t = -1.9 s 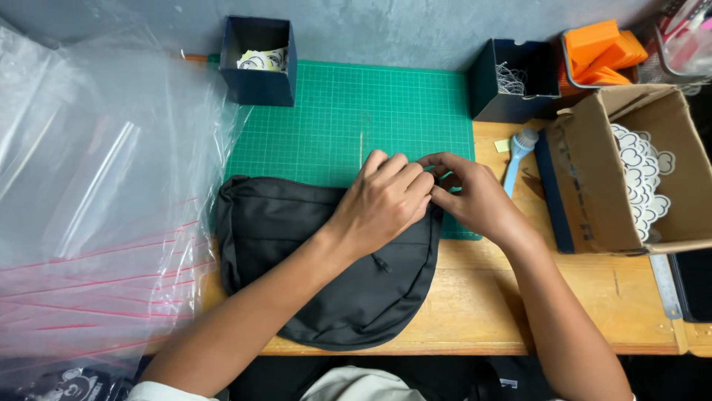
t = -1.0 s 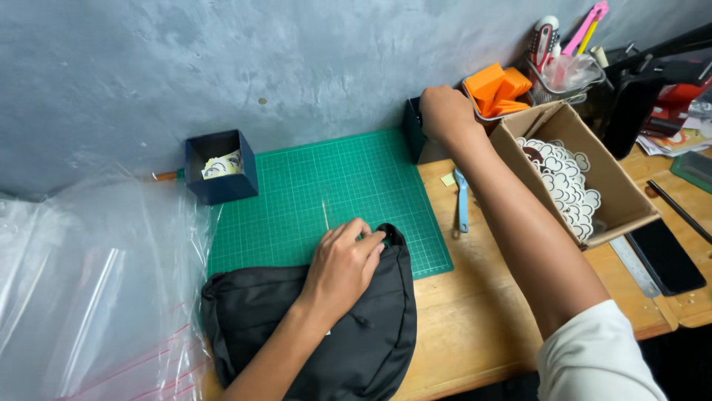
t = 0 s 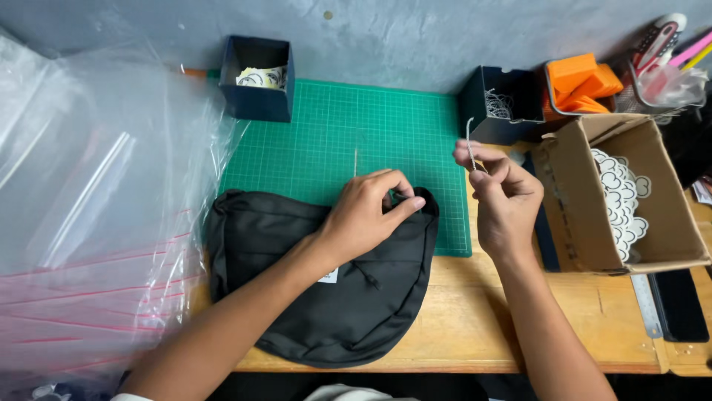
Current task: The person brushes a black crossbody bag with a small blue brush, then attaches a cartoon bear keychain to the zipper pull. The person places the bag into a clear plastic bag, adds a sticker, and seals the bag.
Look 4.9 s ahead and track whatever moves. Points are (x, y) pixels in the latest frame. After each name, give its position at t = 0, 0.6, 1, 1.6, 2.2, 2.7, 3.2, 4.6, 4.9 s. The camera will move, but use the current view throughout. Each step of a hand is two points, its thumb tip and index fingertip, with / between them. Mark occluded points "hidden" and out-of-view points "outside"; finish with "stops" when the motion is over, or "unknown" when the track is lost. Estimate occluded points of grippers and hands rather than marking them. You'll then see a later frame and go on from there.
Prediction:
silver ball chain: (469, 145) (443, 209) (419, 195) (424, 196) (413, 204) stops
left hand: (419, 203)/(408, 200) (412, 201)/(411, 193) (403, 223)/(408, 204) (405, 217)/(412, 194) (403, 210)/(409, 185) (402, 208)/(408, 185) (403, 210)/(408, 185) (399, 210)/(396, 213) (406, 198)/(399, 202)
right hand: (468, 171)/(475, 193) (447, 171)/(444, 193) (420, 194)/(423, 190) (419, 202)/(422, 178) (417, 204)/(427, 200) (413, 203)/(426, 203) (416, 209)/(417, 200) (420, 211)/(421, 192) (421, 208)/(420, 200)

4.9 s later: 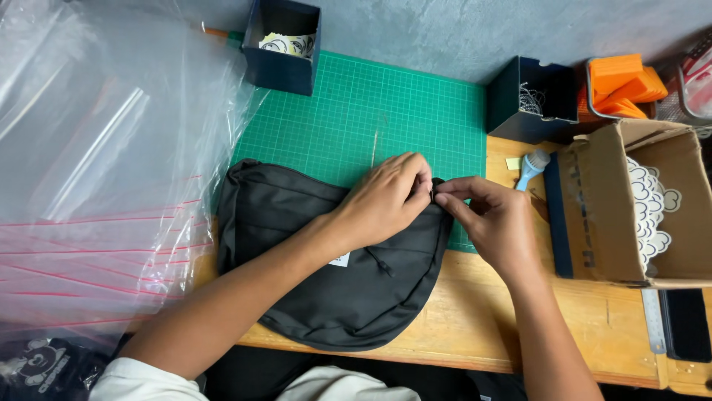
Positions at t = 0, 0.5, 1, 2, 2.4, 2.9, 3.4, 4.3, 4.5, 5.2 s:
black crossbody bag: (333, 257) (334, 257) (333, 258) (351, 255) (347, 261) (336, 262) stops
silver ball chain: (434, 195) (446, 194) (463, 194) (468, 210) (476, 214) (454, 202) (420, 197) (432, 199) stops
cartoon keychain tag: hidden hidden hidden hidden (655, 211) (541, 155) (505, 178) (472, 222) (470, 220) (463, 219)
left hand: (429, 187)/(421, 190) (443, 189)/(439, 187) (442, 209)/(452, 202) (464, 215)/(474, 219) (460, 210)/(471, 208) (445, 198)/(448, 198) (444, 200)/(451, 195) (448, 203)/(455, 199) (446, 202)/(455, 200) (449, 206)/(457, 205)
right hand: (442, 198)/(443, 190) (442, 201)/(440, 191) (452, 200)/(457, 201) (629, 214)/(638, 206) (675, 198)/(683, 197) (595, 145)/(590, 138) (522, 168)/(521, 166) (477, 203)/(465, 192) (477, 201)/(465, 190) (466, 200)/(455, 185)

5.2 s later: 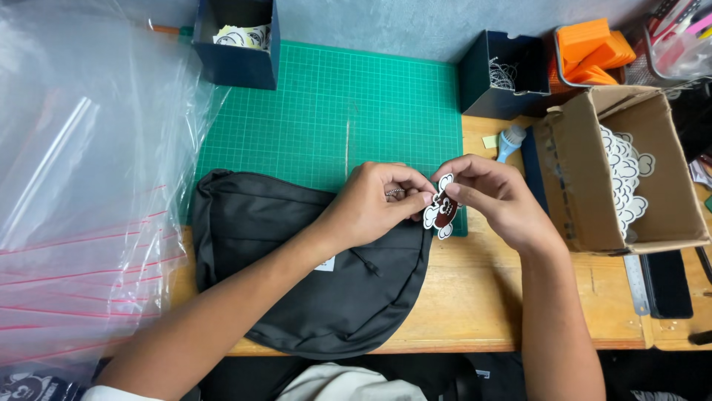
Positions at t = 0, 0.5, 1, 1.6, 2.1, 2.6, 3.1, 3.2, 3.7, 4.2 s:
silver ball chain: (409, 193) (414, 196) (426, 198) (429, 191) (419, 188) (425, 168) (422, 179) (419, 175) (422, 184) (424, 187)
cartoon keychain tag: (443, 207) (439, 213) (437, 223) (436, 222) (423, 220) stops
left hand: (427, 196)/(435, 194) (430, 198)/(429, 195) (419, 186)/(428, 194) (424, 177)/(430, 185) (414, 173)/(421, 179) (411, 176)/(414, 161) (418, 176)/(423, 165) (416, 174)/(419, 166) (419, 187)/(415, 190) (424, 190)/(417, 192)
right hand: (444, 188)/(431, 174) (440, 193)/(432, 174) (444, 203)/(438, 184) (424, 204)/(424, 185) (411, 191)/(409, 187) (421, 178)/(417, 178) (414, 185)/(410, 183) (418, 184)/(413, 180) (428, 187)/(418, 181) (424, 187)/(420, 177)

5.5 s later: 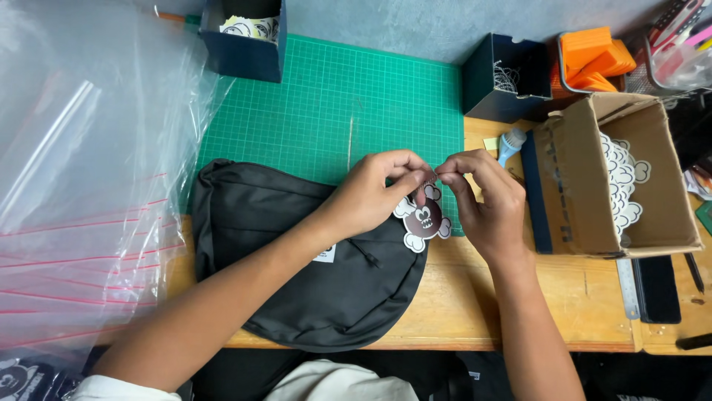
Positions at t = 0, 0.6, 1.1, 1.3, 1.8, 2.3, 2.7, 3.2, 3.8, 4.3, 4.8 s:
silver ball chain: (434, 178) (431, 179) (420, 183) (420, 182) (412, 183) (417, 179) (417, 181) stops
left hand: (425, 177)/(436, 184) (428, 175)/(436, 172) (416, 180)/(407, 183) (416, 176)/(409, 183) (412, 173)/(407, 184) (416, 174)/(411, 186) (415, 174)/(416, 182) (417, 181)/(418, 184) (412, 181)/(416, 181) (410, 183)/(422, 178) (410, 180)/(422, 175)
right hand: (443, 169)/(440, 173) (437, 166)/(438, 169) (421, 180)/(424, 185) (420, 179)/(425, 185) (411, 186)/(419, 181) (417, 174)/(423, 180) (418, 177)/(424, 181) (419, 181)/(427, 182) (426, 180)/(428, 186) stops

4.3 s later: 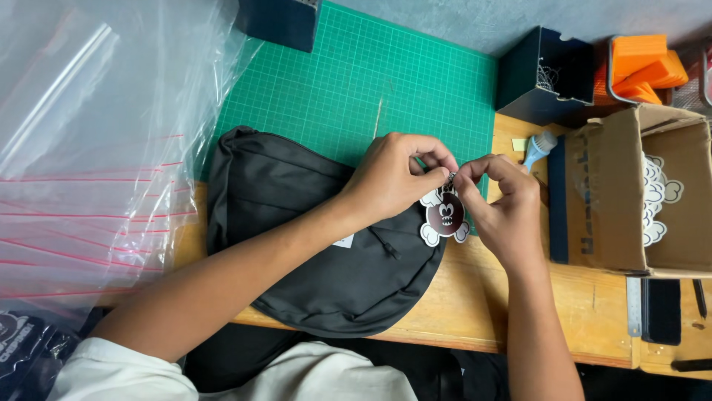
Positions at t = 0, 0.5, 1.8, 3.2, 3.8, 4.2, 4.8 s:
silver ball chain: (451, 178) (450, 178) (452, 179) (445, 167) (452, 178) (462, 162) (442, 173)
cartoon keychain tag: (445, 215) (443, 215) (441, 213) (446, 213) (451, 215) (462, 196) (448, 200)
left hand: (441, 176)/(454, 172) (441, 172)/(454, 168) (448, 179)/(450, 175) (455, 140)/(459, 147) (314, 139)/(320, 135) (162, 189)/(156, 161) outside
right hand: (458, 177)/(458, 181) (457, 177)/(459, 181) (461, 171)/(456, 181) (453, 174)/(461, 169) (437, 194)/(437, 192) (451, 175)/(460, 173) (166, 188)/(155, 185)

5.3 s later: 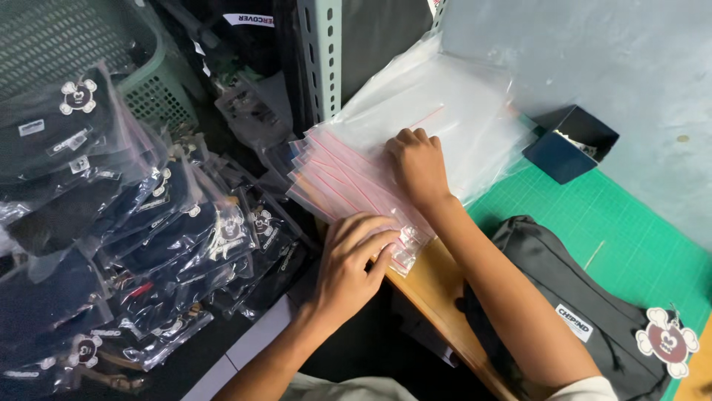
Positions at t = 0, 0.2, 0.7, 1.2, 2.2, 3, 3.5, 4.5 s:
black crossbody bag: (562, 323) (562, 323) (562, 323) (562, 323) (562, 323) (595, 357) (627, 381) (581, 330)
cartoon keychain tag: (667, 342) (667, 342) (667, 342) (667, 342) (667, 342) (705, 382) outside (703, 366)
small clear plastic bag: (409, 139) (419, 169) (465, 183) (473, 117) stops
large clear zip bag with red seal: (414, 156) (414, 156) (414, 156) (418, 155) (428, 152) (469, 156) (470, 167) (470, 177)
left hand: (393, 242)/(401, 233) (392, 220)/(394, 203) (445, 186)/(440, 174) (375, 203)/(379, 187) (458, 211)/(457, 210) (513, 236)/(525, 236) (505, 257)/(517, 255) (500, 283)/(546, 285)
right hand: (392, 159)/(388, 151) (426, 139)/(420, 138) (524, 153)/(515, 149) (452, 155)/(484, 134) (521, 205)/(529, 177) (587, 290)/(591, 306) (595, 310)/(607, 331) (574, 265)/(574, 248)

